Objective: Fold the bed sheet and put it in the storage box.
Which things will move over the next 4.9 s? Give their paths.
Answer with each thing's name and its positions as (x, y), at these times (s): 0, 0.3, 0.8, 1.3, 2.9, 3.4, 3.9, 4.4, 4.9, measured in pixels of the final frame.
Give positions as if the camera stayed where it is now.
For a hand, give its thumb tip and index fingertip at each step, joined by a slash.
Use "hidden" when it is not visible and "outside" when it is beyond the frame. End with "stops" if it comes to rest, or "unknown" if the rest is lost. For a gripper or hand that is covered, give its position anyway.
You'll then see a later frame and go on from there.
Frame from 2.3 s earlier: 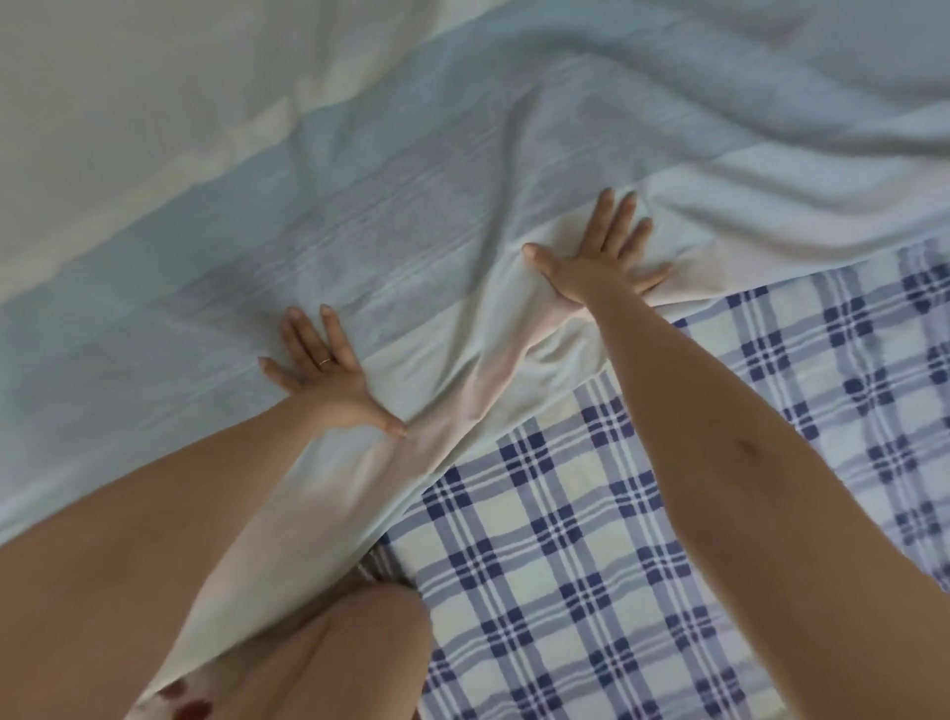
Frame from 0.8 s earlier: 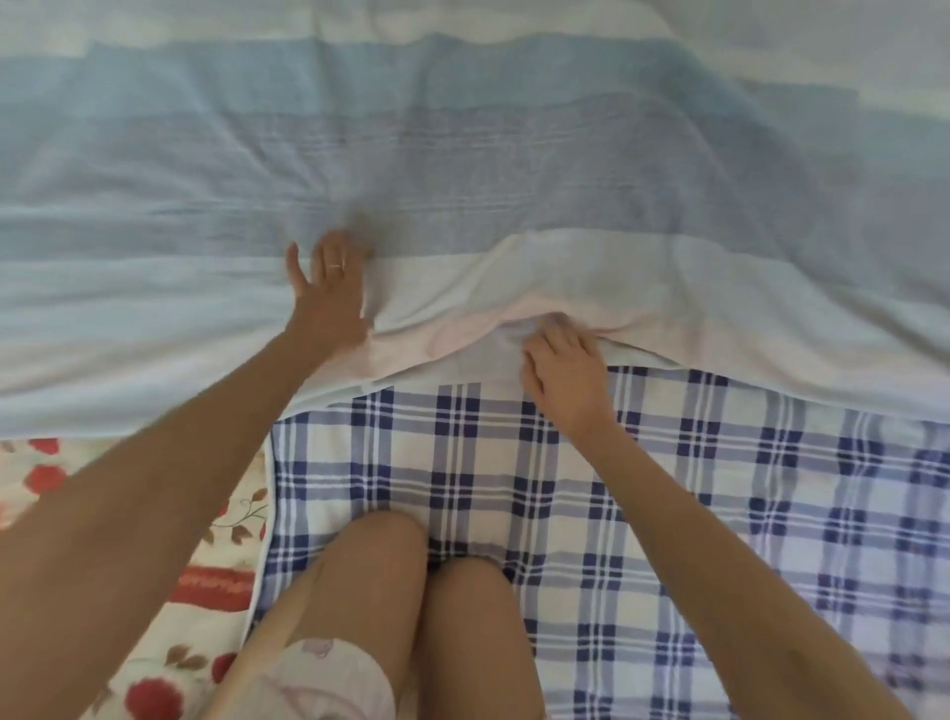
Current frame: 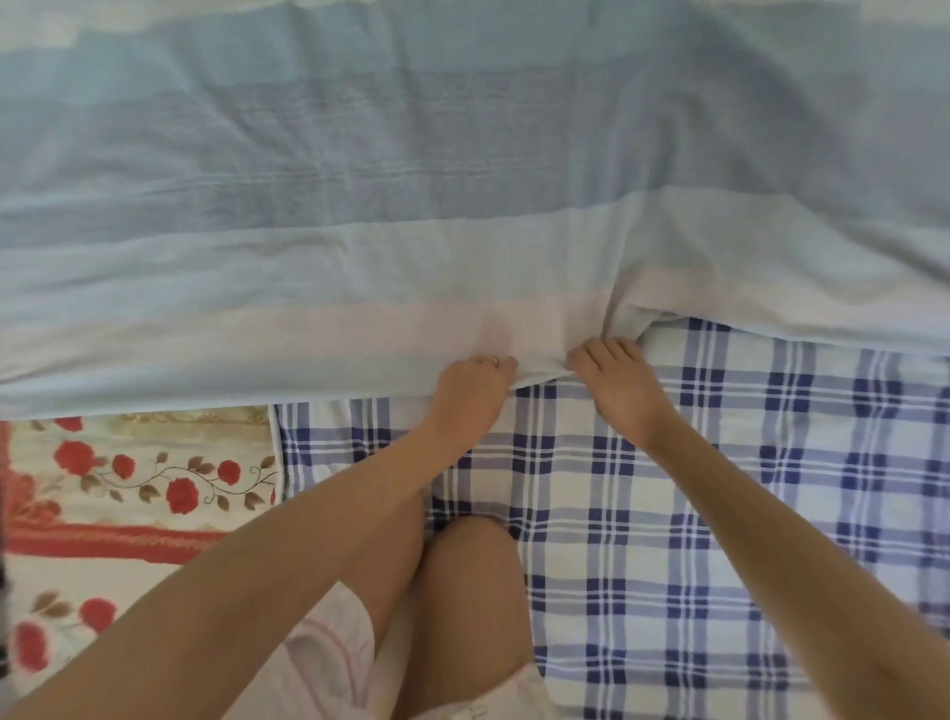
pastel striped bed sheet: (445, 163) (463, 189) (542, 176) (570, 161) hidden (833, 113) (811, 111) (693, 151) (694, 154)
left hand: (472, 417)/(489, 393) (460, 418)/(483, 387) (485, 374)/(497, 351) (529, 376)/(542, 354) unknown
right hand: (611, 372)/(582, 361) (597, 378)/(579, 356) (722, 319)/(710, 294) (804, 366)/(826, 352) unknown

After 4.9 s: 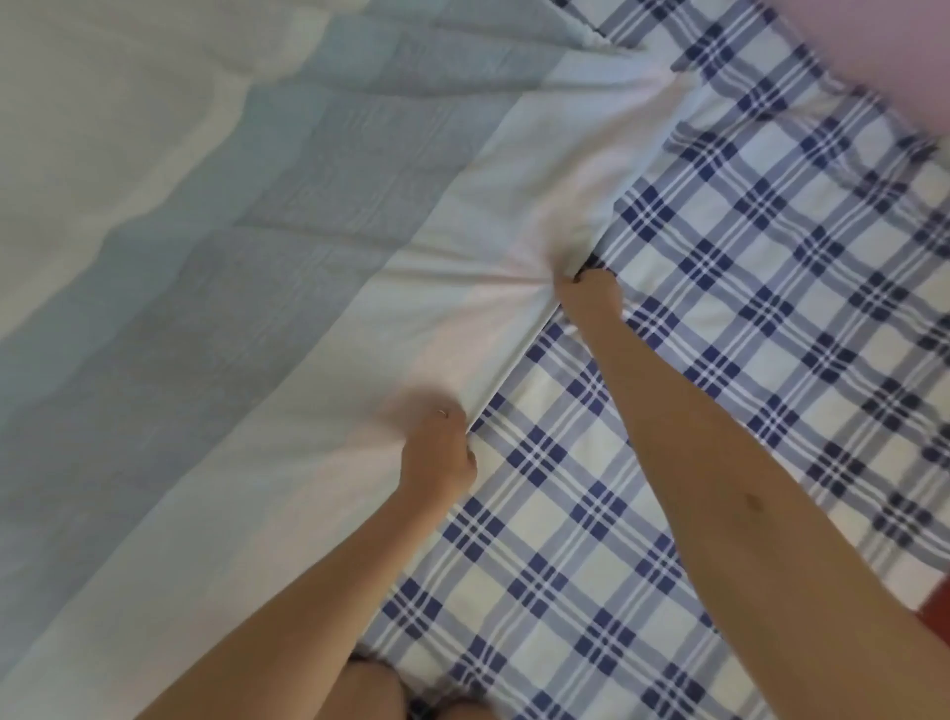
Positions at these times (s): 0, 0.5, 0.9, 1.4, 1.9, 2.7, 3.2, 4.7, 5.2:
pastel striped bed sheet: (237, 282) (287, 201) (266, 111) (222, 93) (232, 88) (256, 110) (251, 72) outside outside
left hand: (454, 435)/(456, 423) (346, 176)/(321, 141) (343, 165)/(313, 116) (343, 166)/(311, 117) (344, 167)/(313, 124) (345, 166)/(315, 128) (318, 98)/(294, 63) outside outside
right hand: (569, 274)/(571, 295) (610, 164)/(645, 127) (480, 57)/(510, 17) outside outside outside outside outside outside

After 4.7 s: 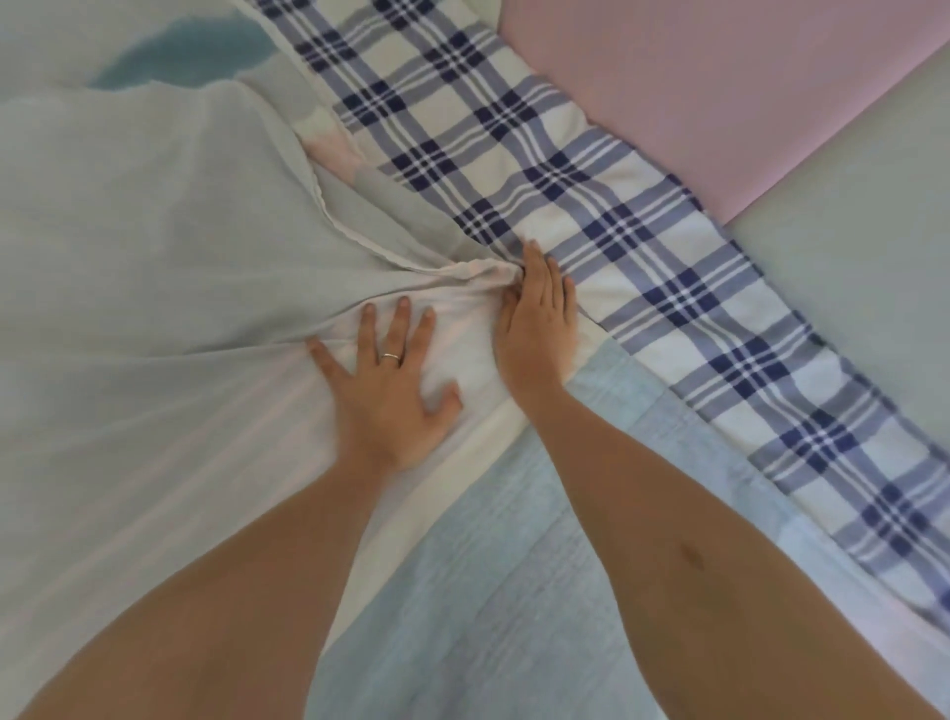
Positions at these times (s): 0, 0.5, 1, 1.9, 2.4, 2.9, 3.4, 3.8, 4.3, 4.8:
pastel striped bed sheet: (312, 416) (70, 489) outside outside outside outside outside outside (35, 533) (142, 711)
left hand: (449, 385)/(422, 315) (167, 459)/(184, 392) outside outside outside outside outside outside (73, 650)/(36, 593) (48, 662)/(19, 606)
right hand: (521, 283)/(535, 243) (284, 420)/(288, 357) outside outside outside (97, 28)/(135, 62) outside/(18, 228) outside/(18, 224) outside outside

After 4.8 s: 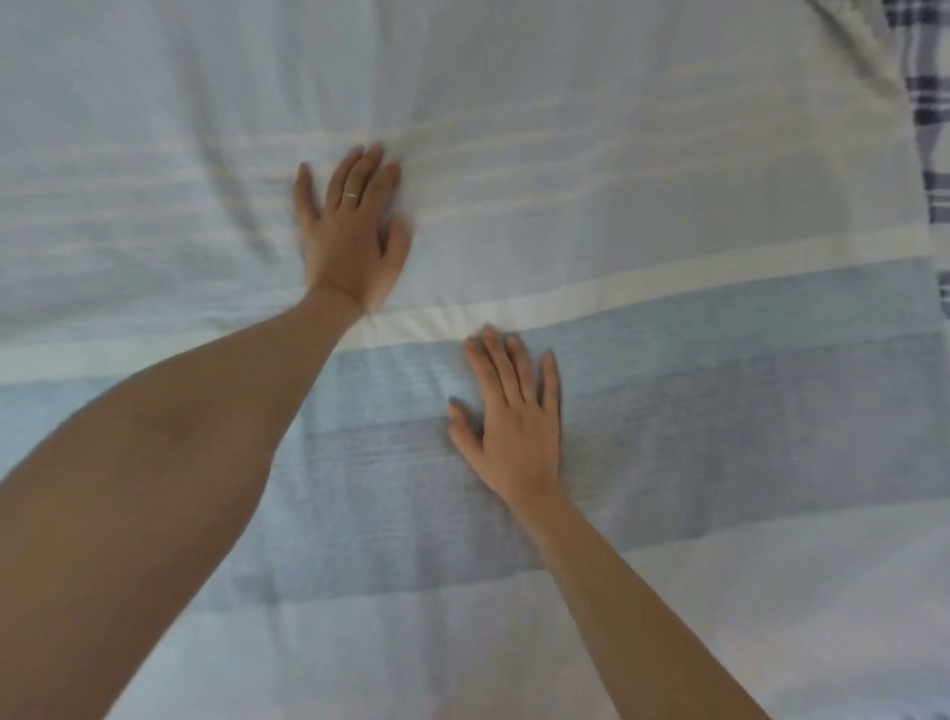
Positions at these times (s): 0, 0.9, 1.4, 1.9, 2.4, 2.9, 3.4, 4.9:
pastel striped bed sheet: (430, 297) (199, 516) (284, 504) (293, 481) (289, 437) (245, 478) (315, 463) (470, 353)
left hand: (397, 223)/(391, 174) (268, 619)/(273, 600) (296, 608)/(270, 568) (258, 597)/(265, 588) (336, 602)/(291, 559) (363, 657)/(191, 609) (373, 654)/(243, 596) (521, 467)/(346, 486)
right hand: (455, 409)/(472, 347) (404, 520)/(423, 507) (394, 479)/(408, 461) (426, 478)/(435, 443) (420, 397)/(437, 389) (375, 452)/(359, 396) (484, 368)/(497, 301) (744, 222)/(747, 204)

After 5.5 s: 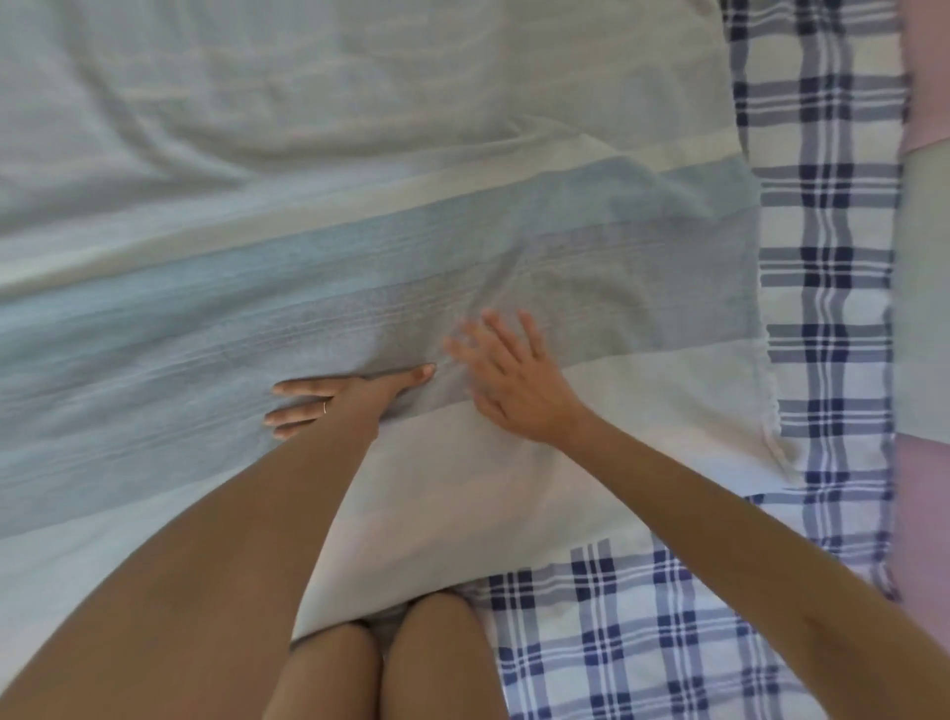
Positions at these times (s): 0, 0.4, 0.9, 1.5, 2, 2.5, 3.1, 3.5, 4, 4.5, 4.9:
pastel striped bed sheet: (356, 282) (413, 277) (432, 284) (441, 323) (430, 314) (388, 290) (281, 170) (230, 1) outside outside outside
right hand: (478, 378)/(457, 332) (778, 428)/(804, 425) (793, 433)/(792, 425) (781, 441)/(795, 435) (761, 470)/(786, 447) (497, 356)/(486, 306) (355, 217)/(344, 161) outside outside outside outside

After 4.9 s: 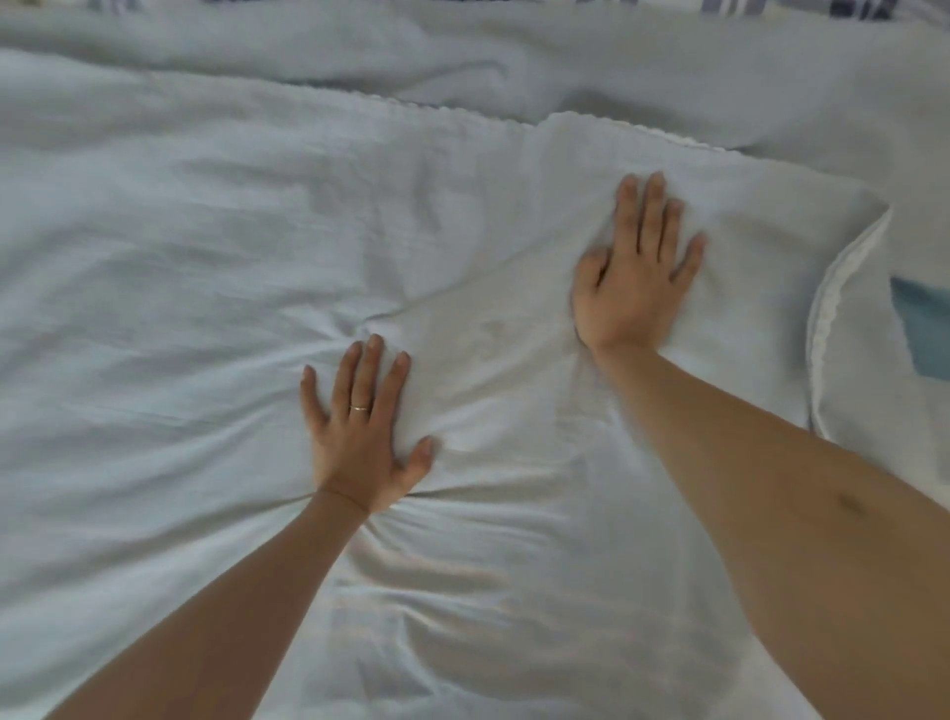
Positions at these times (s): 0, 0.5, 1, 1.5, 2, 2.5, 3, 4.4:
pastel striped bed sheet: (445, 386) (382, 349) (414, 317) (454, 317) (482, 357) (434, 470) (304, 509) (247, 389)
left hand: (429, 430)/(395, 353) (405, 171)/(395, 89) (399, 239)/(417, 223) (433, 239)/(480, 225) (424, 251)/(450, 259) (372, 499)/(355, 455) (141, 428)/(178, 380) (172, 289)/(43, 269)
right hand: (601, 255)/(632, 182) (605, 251)/(639, 182) (614, 249)/(653, 222) (620, 248)/(648, 225) (645, 258)/(691, 237) (539, 485)/(530, 433) (478, 514)/(445, 490) (351, 207)/(342, 141)

